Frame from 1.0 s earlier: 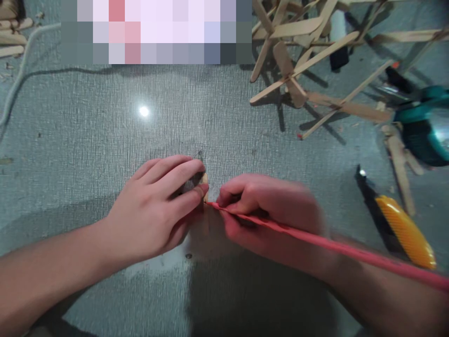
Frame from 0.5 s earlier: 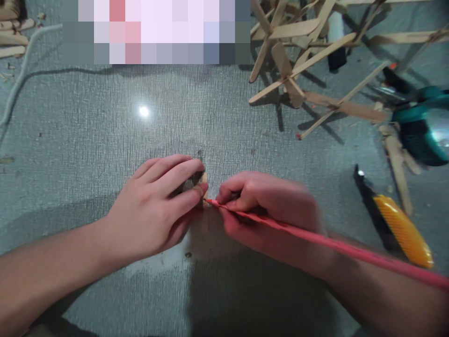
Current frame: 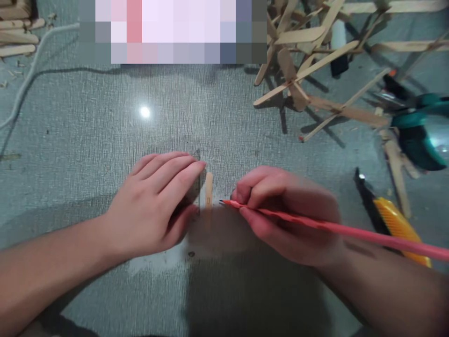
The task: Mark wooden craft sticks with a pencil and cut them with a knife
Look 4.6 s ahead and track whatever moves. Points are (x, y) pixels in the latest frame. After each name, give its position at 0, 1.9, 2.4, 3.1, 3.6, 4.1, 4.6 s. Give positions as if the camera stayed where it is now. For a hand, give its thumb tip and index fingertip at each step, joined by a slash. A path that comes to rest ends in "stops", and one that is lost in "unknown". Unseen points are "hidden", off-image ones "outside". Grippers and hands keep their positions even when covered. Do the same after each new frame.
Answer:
red patterned pencil: (326, 227) (235, 163) stops
yellow utility knife: (389, 217) (390, 252) hidden (274, 285) (330, 292) (352, 311) (349, 302)
short wooden craft stick: (208, 198) (208, 198) (208, 198) (208, 198) (208, 209) (210, 212) (211, 214)
right hand: (240, 209)/(253, 221) (434, 260)/(434, 214) outside/(373, 230) (231, 233)/(234, 217) (257, 231)/(261, 209) (249, 227)/(236, 211) (253, 228)/(242, 212)

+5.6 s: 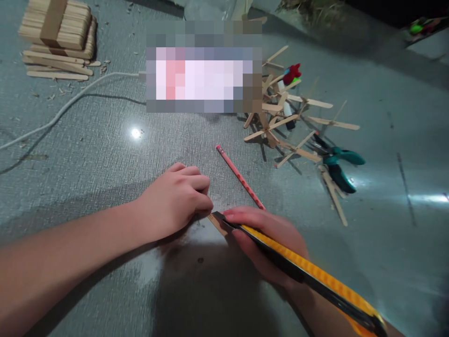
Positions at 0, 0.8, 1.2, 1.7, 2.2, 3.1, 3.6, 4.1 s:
yellow utility knife: (295, 267) (292, 271) (292, 273) (289, 284) (292, 286) (308, 277) (305, 277) (297, 286)
right hand: (233, 228)/(223, 226) (230, 231)/(223, 231) (231, 230)/(222, 231) (230, 235)/(220, 238) (231, 237)/(223, 240) (239, 236)/(234, 235) (238, 235)/(233, 238) (232, 242)/(225, 241)

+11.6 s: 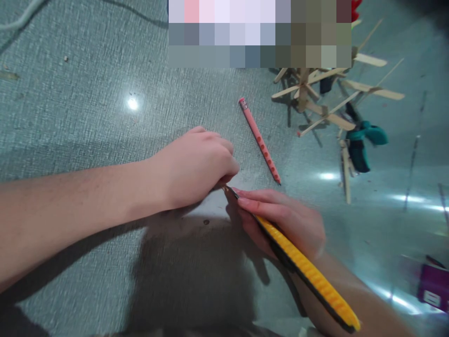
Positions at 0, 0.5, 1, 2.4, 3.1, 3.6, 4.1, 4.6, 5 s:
yellow utility knife: (295, 257) (292, 258) (288, 263) (285, 259) (405, 247) (412, 247) (388, 250) (369, 252) (368, 251)
short wooden craft stick: (224, 188) (225, 187) (224, 187) (225, 188) (235, 177) (232, 179) (228, 183) (219, 163) (231, 185)
left hand: (218, 173)/(212, 189) (217, 173)/(213, 189) (216, 173)/(216, 186) (217, 174)/(215, 189) (224, 191)/(236, 188) (234, 179)/(285, 161) (231, 185)/(242, 177) (226, 158)/(237, 165) (226, 167)/(222, 181)
right hand: (240, 209)/(232, 205) (241, 209)/(230, 203) (235, 209)/(229, 208) (235, 205)/(225, 215) (340, 199)/(325, 183) (335, 195)/(323, 181) unknown

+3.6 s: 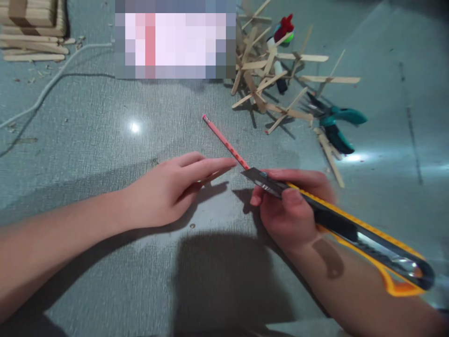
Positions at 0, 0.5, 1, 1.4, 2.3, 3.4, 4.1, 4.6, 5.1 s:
yellow utility knife: (337, 223) (328, 229) (320, 234) (313, 232) (270, 227) (260, 234) (259, 237) (256, 240) (255, 237)
short wooden craft stick: (208, 186) (202, 190) (192, 175) (207, 192) (205, 188) stops
left hand: (201, 186)/(237, 166) (205, 192)/(212, 183) (195, 170)/(208, 173) (198, 177)/(200, 189) (192, 175)/(195, 185) stops

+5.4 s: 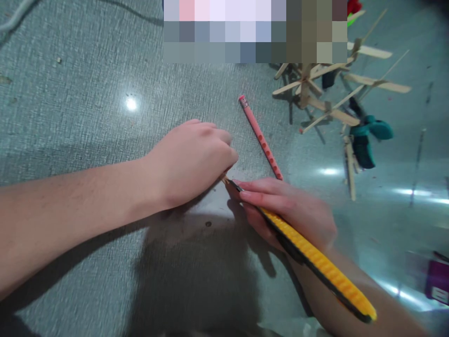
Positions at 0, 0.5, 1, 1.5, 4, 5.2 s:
yellow utility knife: (302, 249) (300, 251) (299, 255) (287, 254) (298, 251) (289, 254)
left hand: (219, 166)/(214, 178) (218, 165)/(214, 174) (220, 166)/(212, 174) (226, 169)/(216, 176) (221, 168)/(217, 182) (223, 174)/(215, 183)
right hand: (246, 201)/(233, 198) (244, 200)/(234, 200) (243, 204)/(233, 202) (240, 209)/(234, 200) (244, 208)/(237, 215) (239, 207)/(229, 204)

